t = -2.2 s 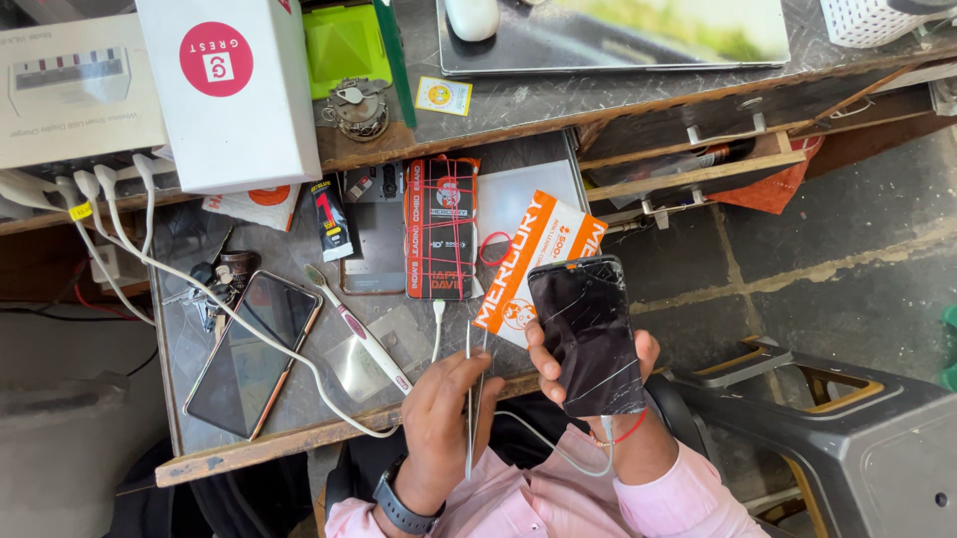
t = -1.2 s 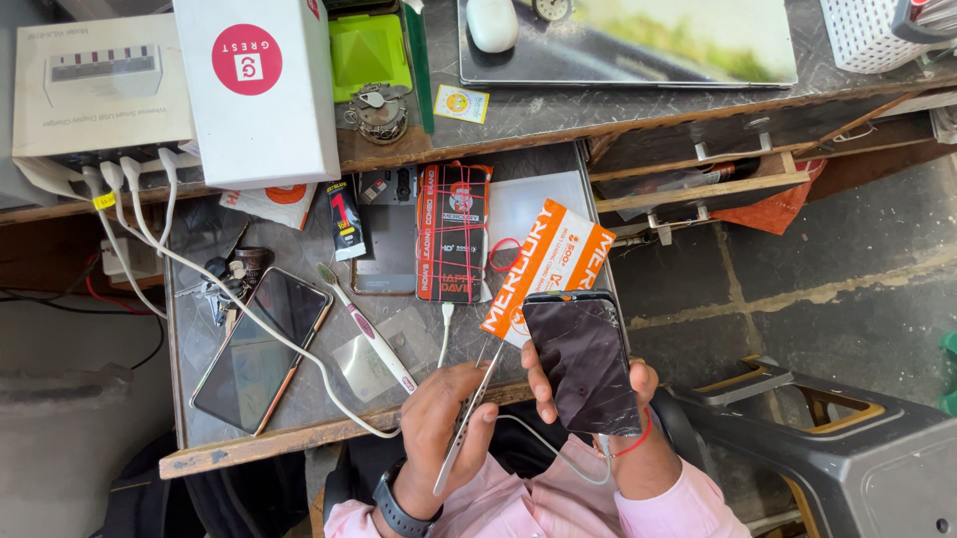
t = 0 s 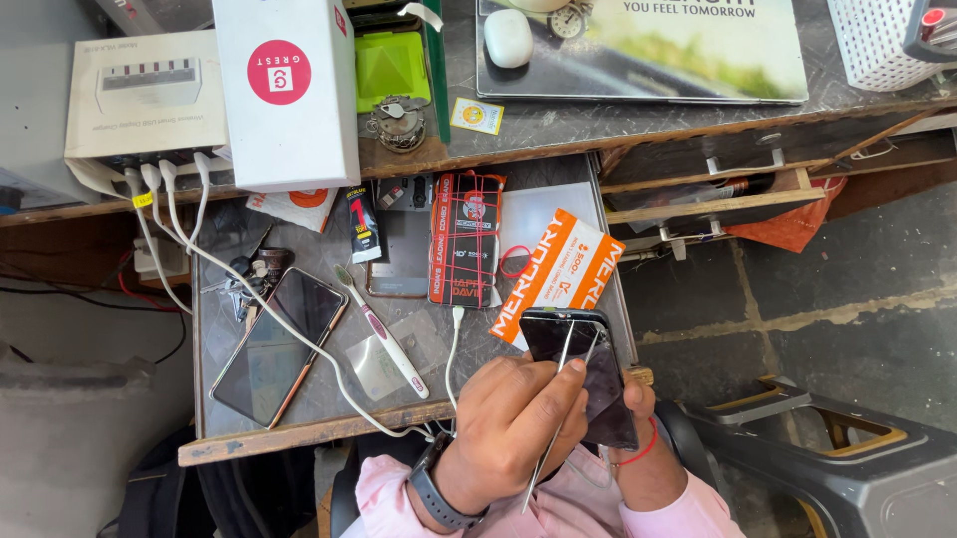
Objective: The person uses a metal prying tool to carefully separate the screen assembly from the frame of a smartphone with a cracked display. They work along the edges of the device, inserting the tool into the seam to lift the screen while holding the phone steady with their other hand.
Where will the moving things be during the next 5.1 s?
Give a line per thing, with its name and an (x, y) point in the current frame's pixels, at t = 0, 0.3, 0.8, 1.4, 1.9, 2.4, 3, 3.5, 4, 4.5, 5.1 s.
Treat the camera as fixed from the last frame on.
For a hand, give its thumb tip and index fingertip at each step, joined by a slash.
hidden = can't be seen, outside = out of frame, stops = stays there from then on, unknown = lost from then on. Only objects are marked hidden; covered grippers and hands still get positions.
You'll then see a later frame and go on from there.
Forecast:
metal tweezers: (556, 415) (556, 417) (551, 412) (547, 410) (551, 412) (551, 409) (547, 409) (545, 402) (551, 403) (550, 402) (545, 396)
left hand: (580, 391)/(579, 362) (580, 389)/(580, 360) (578, 388)/(578, 359) (574, 386)/(574, 357) (577, 385)/(577, 359) (577, 383)/(577, 357) (573, 378)/(573, 352) (574, 377)/(571, 350) (577, 379)/(577, 352) (580, 380)/(576, 351) (573, 372)/(571, 343)
right hand: (635, 391)/(575, 350) (632, 392)/(563, 363) (632, 392)/(562, 360) (632, 391)/(571, 371) (637, 387)/(574, 351) (640, 388)/(576, 357) (637, 385)/(569, 355) (637, 380)/(571, 345) (637, 380)/(573, 340) (636, 375)/(570, 346) (633, 372)/(571, 339)

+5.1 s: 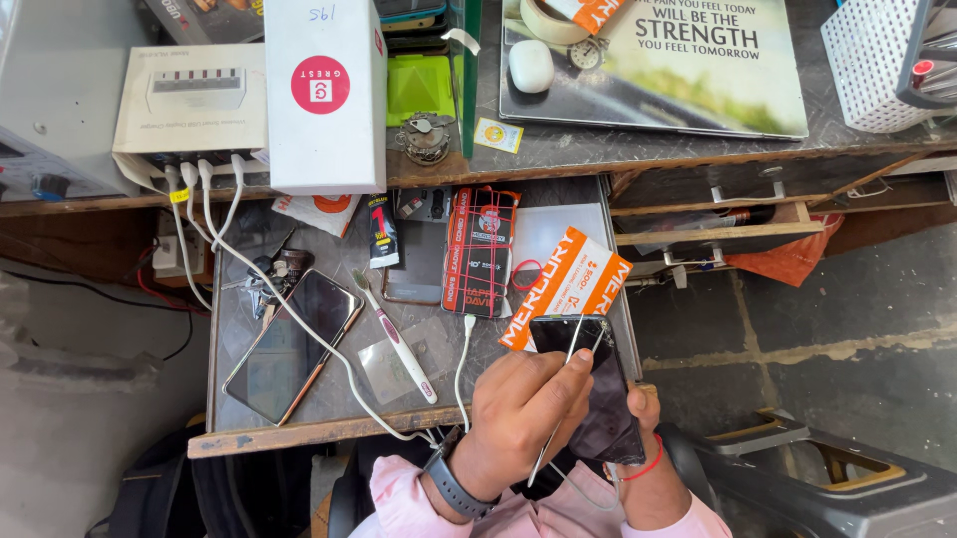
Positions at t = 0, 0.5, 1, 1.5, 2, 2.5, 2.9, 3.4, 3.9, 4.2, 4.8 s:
left hand: (586, 383)/(588, 352) (587, 383)/(587, 353) (585, 383)/(587, 352) (582, 380)/(583, 352) (580, 392)/(578, 362) (580, 389)/(580, 360) (579, 390)/(579, 358) (582, 392)/(582, 360) (585, 402)/(582, 367) (582, 395)/(574, 370) (580, 389)/(575, 370)

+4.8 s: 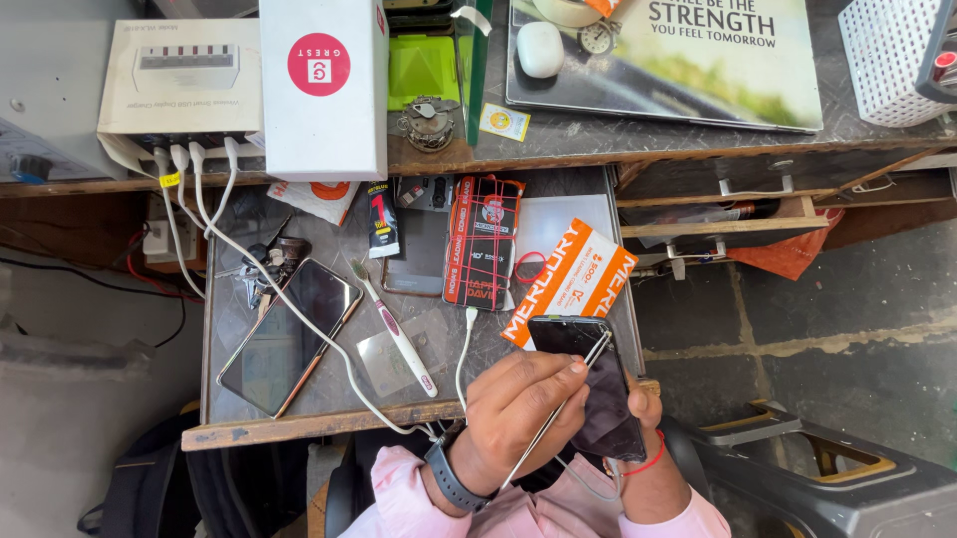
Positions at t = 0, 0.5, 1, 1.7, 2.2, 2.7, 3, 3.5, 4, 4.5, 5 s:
black smartphone with cracked screen: (595, 387) (592, 384) (594, 374) (595, 397) (611, 388) (614, 364) (616, 372) (618, 374) (619, 373) (619, 372) (629, 369)
metal tweezers: (555, 411) (537, 406) (459, 447) (472, 466) (469, 467) (472, 464) (473, 463) (474, 459) (474, 453) (477, 449) (483, 445)
left hand: (583, 383)/(579, 365) (568, 389)/(567, 372) (484, 433)/(478, 411) (497, 443)/(500, 421) (496, 448)/(496, 426) (499, 439)/(501, 420) (498, 437)/(503, 421) (501, 435)/(501, 419) (500, 431)/(500, 415) (500, 431)/(501, 417) (520, 425)/(508, 407)
right hand: (639, 395)/(576, 352) (644, 394)/(572, 386) (645, 383)/(563, 316) (642, 404)/(555, 350) (657, 395)/(573, 346) (663, 375)/(578, 322) (664, 385)/(577, 328) (663, 390)/(580, 331) (665, 390)/(581, 331) (666, 387)/(579, 330) (685, 374)/(590, 320)

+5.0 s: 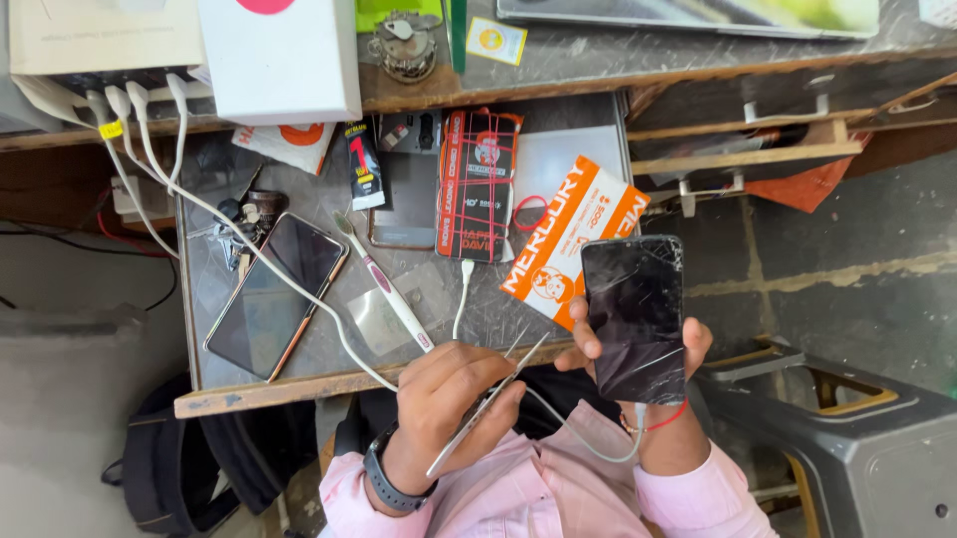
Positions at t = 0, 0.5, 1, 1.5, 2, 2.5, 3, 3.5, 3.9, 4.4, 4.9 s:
black smartphone with cracked screen: (637, 318) (636, 331) (624, 339) stops
metal tweezers: (481, 408) (501, 365) (556, 390) (582, 375) (589, 384) stops
left hand: (521, 384)/(508, 367) (553, 358)/(544, 329) (591, 381)/(576, 352) (617, 361)/(607, 335) (614, 355)/(613, 336) (614, 360)/(612, 345) stops
right hand: (698, 322)/(594, 267) (701, 334)/(590, 276) (680, 348)/(598, 302) (668, 347)/(601, 317) (650, 356)/(601, 310) (652, 361)/(598, 316) (654, 359)/(605, 319) (655, 358)/(605, 307) stops

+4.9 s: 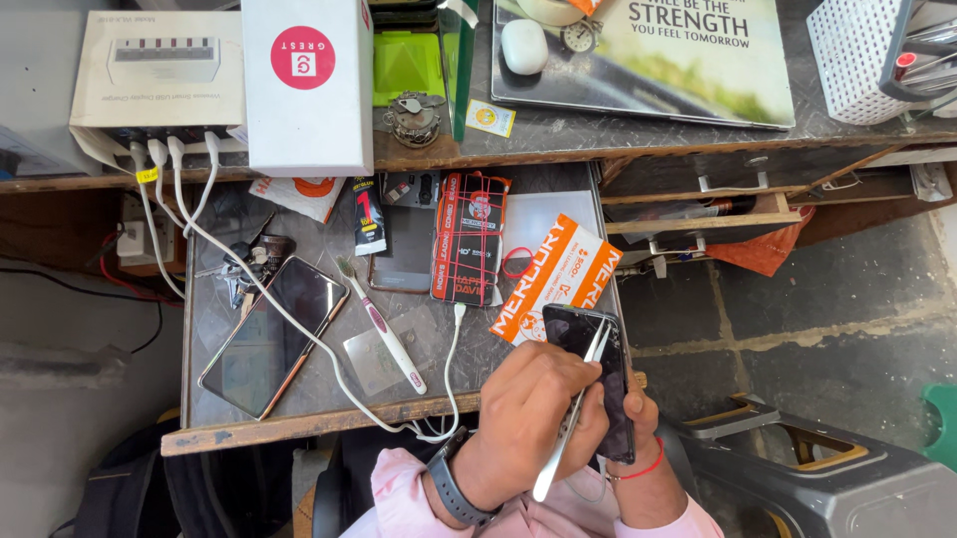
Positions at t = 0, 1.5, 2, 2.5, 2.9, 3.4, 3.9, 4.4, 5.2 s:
black smartphone with cracked screen: (603, 380) (602, 380) (601, 380) (594, 380) (602, 356) (578, 402) (573, 413) (576, 398) (581, 395)
metal tweezers: (570, 411) (569, 411) (568, 408) (559, 407) (519, 396) (494, 399) (483, 375) (406, 387) (356, 381)
left hand: (596, 387)/(590, 370) (594, 387)/(586, 370) (594, 384)/(587, 367) (584, 383)/(575, 368) (572, 394)/(551, 356) (545, 378)/(537, 362) (519, 359)/(523, 350) (443, 373)/(439, 365) (381, 358)/(384, 354)
right hand: (635, 397)/(590, 359) (633, 400)/(582, 350) (632, 401)/(581, 352) (628, 402)/(577, 354) (636, 367)/(589, 343) (611, 403)/(541, 367) (616, 420)/(529, 372) (625, 407)/(534, 347) (628, 405)/(543, 349)

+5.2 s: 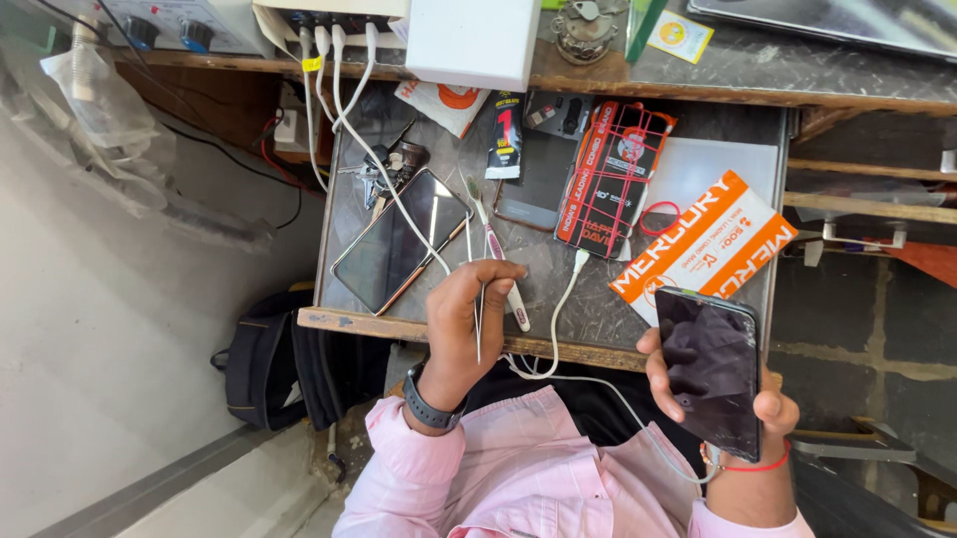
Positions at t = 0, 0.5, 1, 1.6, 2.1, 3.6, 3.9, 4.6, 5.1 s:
metal tweezers: (477, 293) (467, 301) (456, 322) (456, 326) (456, 328) (493, 329) (491, 329) (493, 332) (482, 338)
left hand: (506, 277)/(510, 274) (499, 295)/(476, 255) (482, 295)/(473, 288) (481, 302)/(475, 295) (482, 303)/(475, 297) (510, 308)/(511, 295) (509, 307)/(510, 295) (510, 311)/(511, 298) (505, 317)/(507, 307)
right hand: (773, 400)/(674, 311) (766, 398)/(664, 328) (779, 391)/(681, 325) (783, 395)/(685, 331) (782, 395)/(684, 325) (784, 403)/(673, 336) (782, 402)/(675, 336) (781, 404)/(673, 337) (775, 398)/(668, 327)

